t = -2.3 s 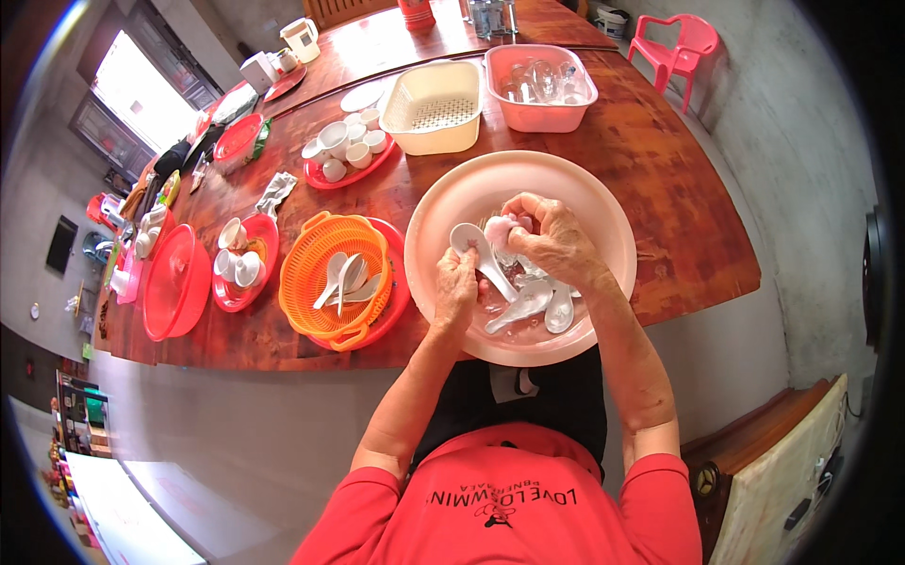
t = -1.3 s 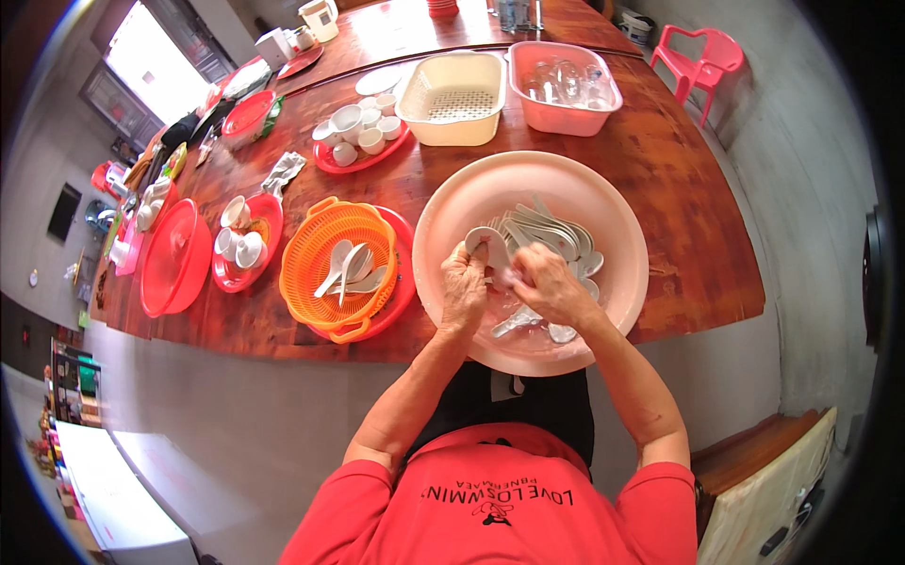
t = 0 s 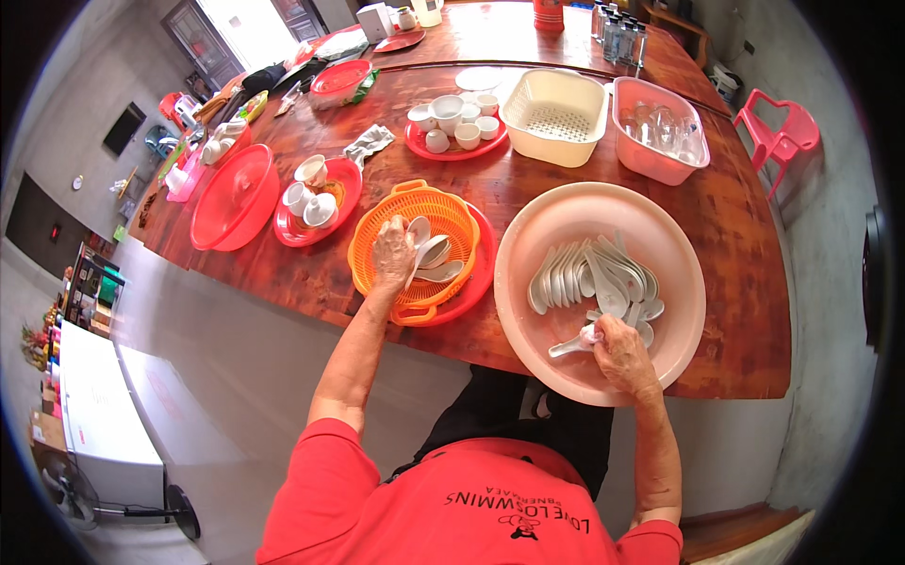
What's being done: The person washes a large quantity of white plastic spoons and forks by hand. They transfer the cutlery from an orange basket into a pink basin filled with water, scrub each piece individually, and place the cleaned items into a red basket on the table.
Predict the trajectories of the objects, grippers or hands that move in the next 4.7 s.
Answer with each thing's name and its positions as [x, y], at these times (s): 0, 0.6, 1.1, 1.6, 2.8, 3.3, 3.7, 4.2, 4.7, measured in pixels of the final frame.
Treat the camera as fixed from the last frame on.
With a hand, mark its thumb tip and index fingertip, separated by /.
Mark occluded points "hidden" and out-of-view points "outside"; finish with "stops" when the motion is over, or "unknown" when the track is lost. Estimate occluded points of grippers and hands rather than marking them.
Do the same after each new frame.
small pinkish-white dishcloth: [591, 333] [632, 301] [627, 304] [591, 338] [590, 264] [586, 335] [569, 282] [596, 254] hidden
white soup spoon: [570, 345] [570, 345] [581, 330] [579, 280] [576, 283] [558, 270] [570, 262] [589, 281] [579, 274]
left hand: [412, 231]/[407, 226] [514, 258]/[513, 249] [559, 322]/[552, 320] [564, 291]/[554, 280] [568, 256]/[586, 287] [560, 261]/[559, 263] [569, 262]/[573, 281] [589, 281]/[580, 310] [583, 257]/[591, 272]
right hand: [600, 338]/[602, 330] [636, 311]/[641, 305] [632, 312]/[635, 308] [601, 331]/[604, 327] [589, 276]/[592, 271] [580, 349]/[584, 344] [580, 294]/[584, 283] [607, 247]/[602, 252] [600, 338]/[599, 330]

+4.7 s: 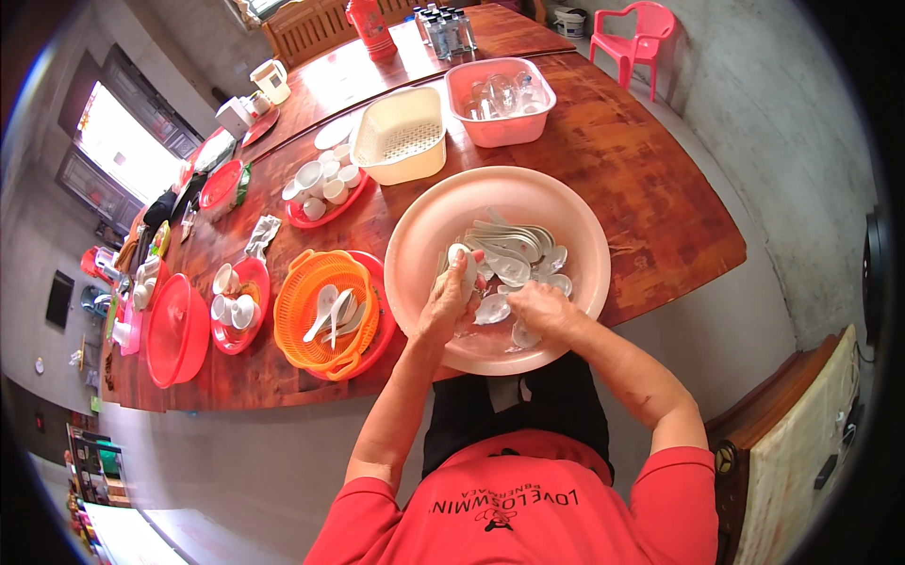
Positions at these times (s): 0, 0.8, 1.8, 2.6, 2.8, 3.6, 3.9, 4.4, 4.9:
small pinkish-white dishcloth: hidden hidden [474, 278] [466, 276] [473, 308] [501, 229] [466, 266] [455, 257] [480, 306]
white soup spoon: [462, 266] [440, 261] [452, 260] [441, 257] [440, 264] [460, 262] [454, 290] [453, 289] [432, 245]
left hand: [455, 250]/[478, 258] [419, 248]/[455, 235] [434, 247]/[471, 243] [437, 251]/[460, 242] [435, 250]/[458, 242] [456, 251]/[471, 254] [450, 255]/[466, 263] [446, 251]/[467, 252] [448, 247]/[445, 243]
right hand: [521, 309]/[518, 303] [465, 301]/[459, 290] [484, 286]/[474, 277] [473, 283]/[471, 276] [483, 305]/[478, 298] [495, 234]/[497, 221] [470, 265]/[466, 258] [463, 266]/[455, 261] [487, 305]/[483, 304]

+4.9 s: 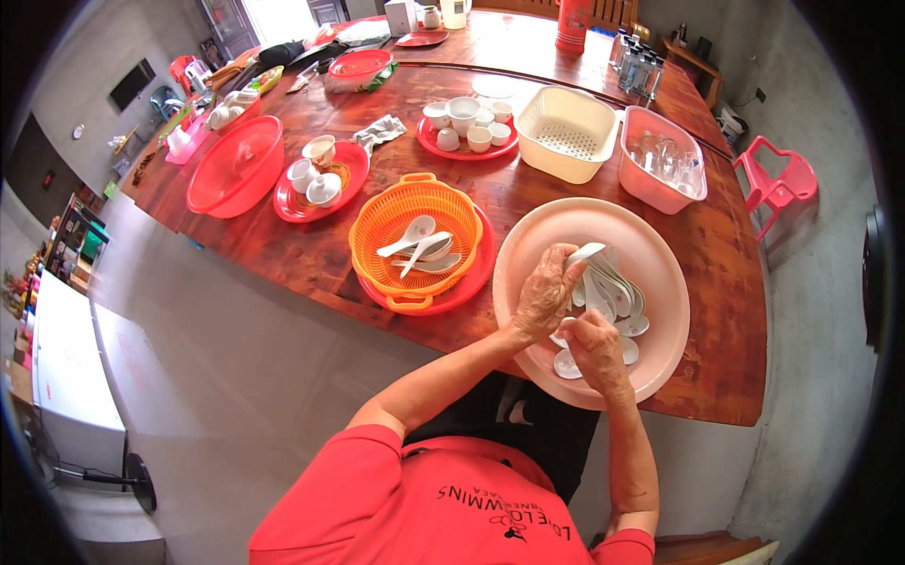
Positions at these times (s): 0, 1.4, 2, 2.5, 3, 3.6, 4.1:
small pinkish-white dishcloth: [567, 326] hidden [599, 275] [572, 295] [562, 314] [574, 274] hidden
white soup spoon: [583, 254] [443, 271] stops
white soup spoon: [560, 336] [573, 331] [594, 290] [589, 279] [571, 259] [571, 263] [552, 264]
left hand: [581, 261]/[576, 255] [550, 331]/[551, 324] [596, 300]/[603, 294] [570, 258]/[586, 278] [567, 260]/[570, 254] [559, 265]/[570, 265] [549, 251]/[554, 262]
right hand: [574, 330]/[571, 326] [588, 347]/[590, 346] [607, 281]/[610, 269] [569, 314]/[568, 299] [571, 316]/[568, 309] [574, 282]/[576, 268] [559, 340]/[558, 337]

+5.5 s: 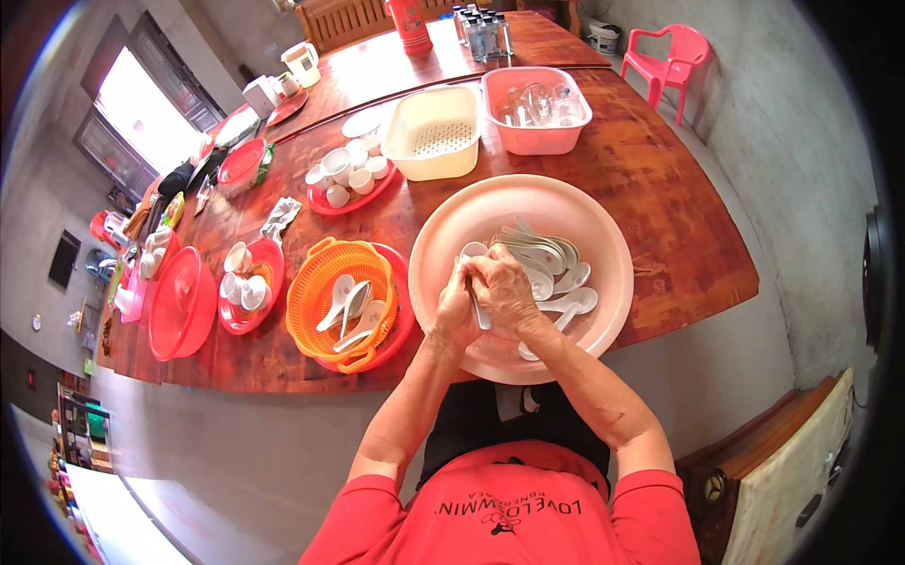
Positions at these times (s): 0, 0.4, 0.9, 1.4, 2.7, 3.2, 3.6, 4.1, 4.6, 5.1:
small pinkish-white dishcloth: [465, 263] [494, 317] [482, 272] [475, 254] [511, 283] [499, 334] [508, 308] [549, 277] [559, 273] [499, 296]
white soup spoon: [475, 282] [456, 268] [474, 277] [476, 284] [490, 276] [465, 262] [355, 293] [360, 299] stops
white soup spoon: [533, 346] [533, 346] [533, 346] [533, 346] [533, 346] [533, 346] [533, 346] [533, 346] [539, 336] [512, 285]
left hand: [459, 260]/[486, 252] [436, 252]/[447, 242] [457, 257]/[479, 254] [460, 257]/[479, 247] [485, 253]/[503, 249] [478, 261]/[471, 245] [358, 290]/[353, 280] [363, 297]/[354, 280] [521, 333]/[512, 328] [490, 301]/[498, 284]
right hand: [473, 275]/[471, 267] [495, 318]/[500, 315] [485, 289]/[487, 279] [478, 269]/[482, 262] [501, 292]/[496, 291] [500, 336]/[506, 329] [508, 312]/[507, 309] [548, 280]/[549, 273] [559, 274]/[559, 268] [505, 305]/[509, 298]

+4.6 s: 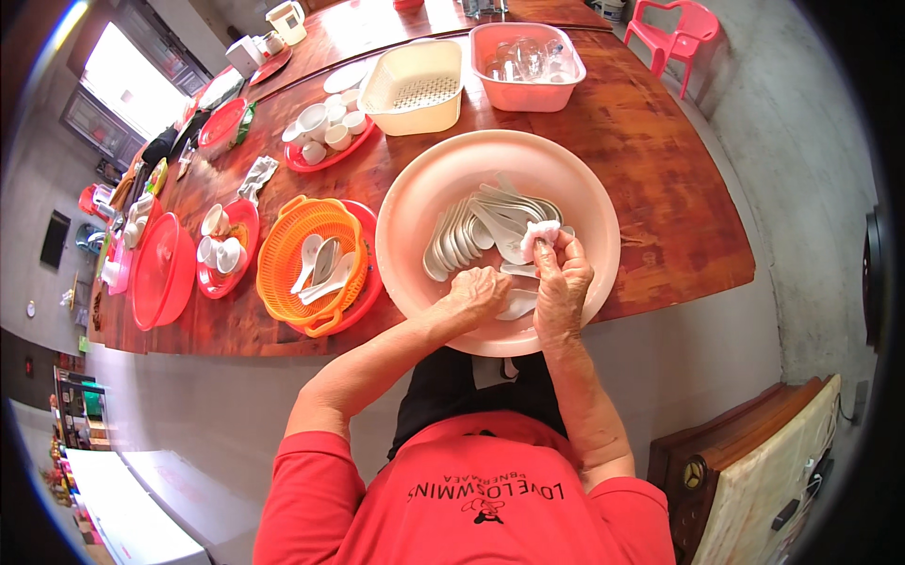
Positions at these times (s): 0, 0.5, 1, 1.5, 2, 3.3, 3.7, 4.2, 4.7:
small pinkish-white dishcloth: [540, 237] [476, 259] [462, 241] [470, 224] [478, 207] [458, 239] [462, 223] [465, 256] [510, 267]
white soup spoon: [516, 304] [486, 248] [471, 232] [452, 239] [459, 242] [468, 219] [458, 244] [450, 210] [456, 215]
left hand: [500, 299]/[491, 293] [466, 263]/[477, 245] [444, 223]/[462, 226] [431, 223]/[453, 225] [443, 223]/[467, 222] [479, 245]/[474, 227] [483, 251]/[476, 227] [452, 222]/[463, 225] [500, 270]/[500, 255]
right hand: [540, 239]/[540, 232] [481, 269]/[486, 261] [463, 243]/[466, 242] [489, 306]/[492, 300] [476, 218]/[477, 205] [474, 243]/[472, 229] [476, 229]/[472, 216] [462, 260]/[465, 250] [512, 269]/[512, 263]

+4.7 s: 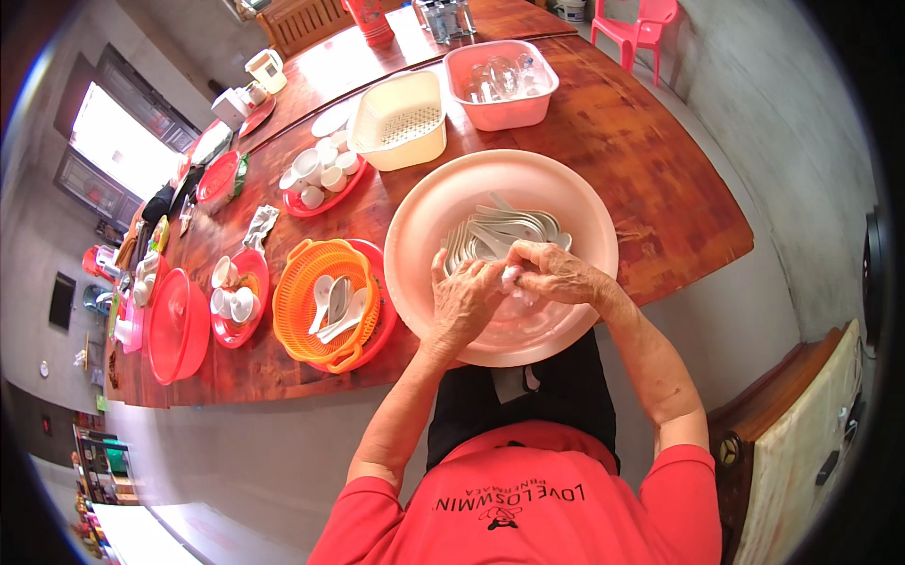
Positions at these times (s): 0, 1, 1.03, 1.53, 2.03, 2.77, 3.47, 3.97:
small pinkish-white dishcloth: [515, 280] [480, 250] [469, 252] [476, 248] [484, 237] [514, 319] [511, 317] [528, 272]
white soup spoon: [457, 239] [468, 246] [468, 242] [468, 237] [464, 237] [490, 265] [322, 289] [318, 299]
white soup spoon: [558, 280] [558, 280] [558, 280] [558, 280] [558, 280] [558, 280] [558, 280] [519, 284]
left hand: [505, 285]/[504, 271] [463, 249]/[472, 246] [464, 249]/[473, 245] [460, 249]/[473, 246] [460, 248]/[469, 241] [484, 287]/[488, 276] [327, 304]/[321, 296] [507, 289]/[514, 276]
right hand: [517, 281]/[516, 275] [484, 260]/[484, 243] [475, 260]/[472, 241] [481, 262]/[476, 249] [489, 235]/[486, 234] [517, 316]/[530, 314] [512, 314]/[523, 314] [535, 285]/[539, 277]

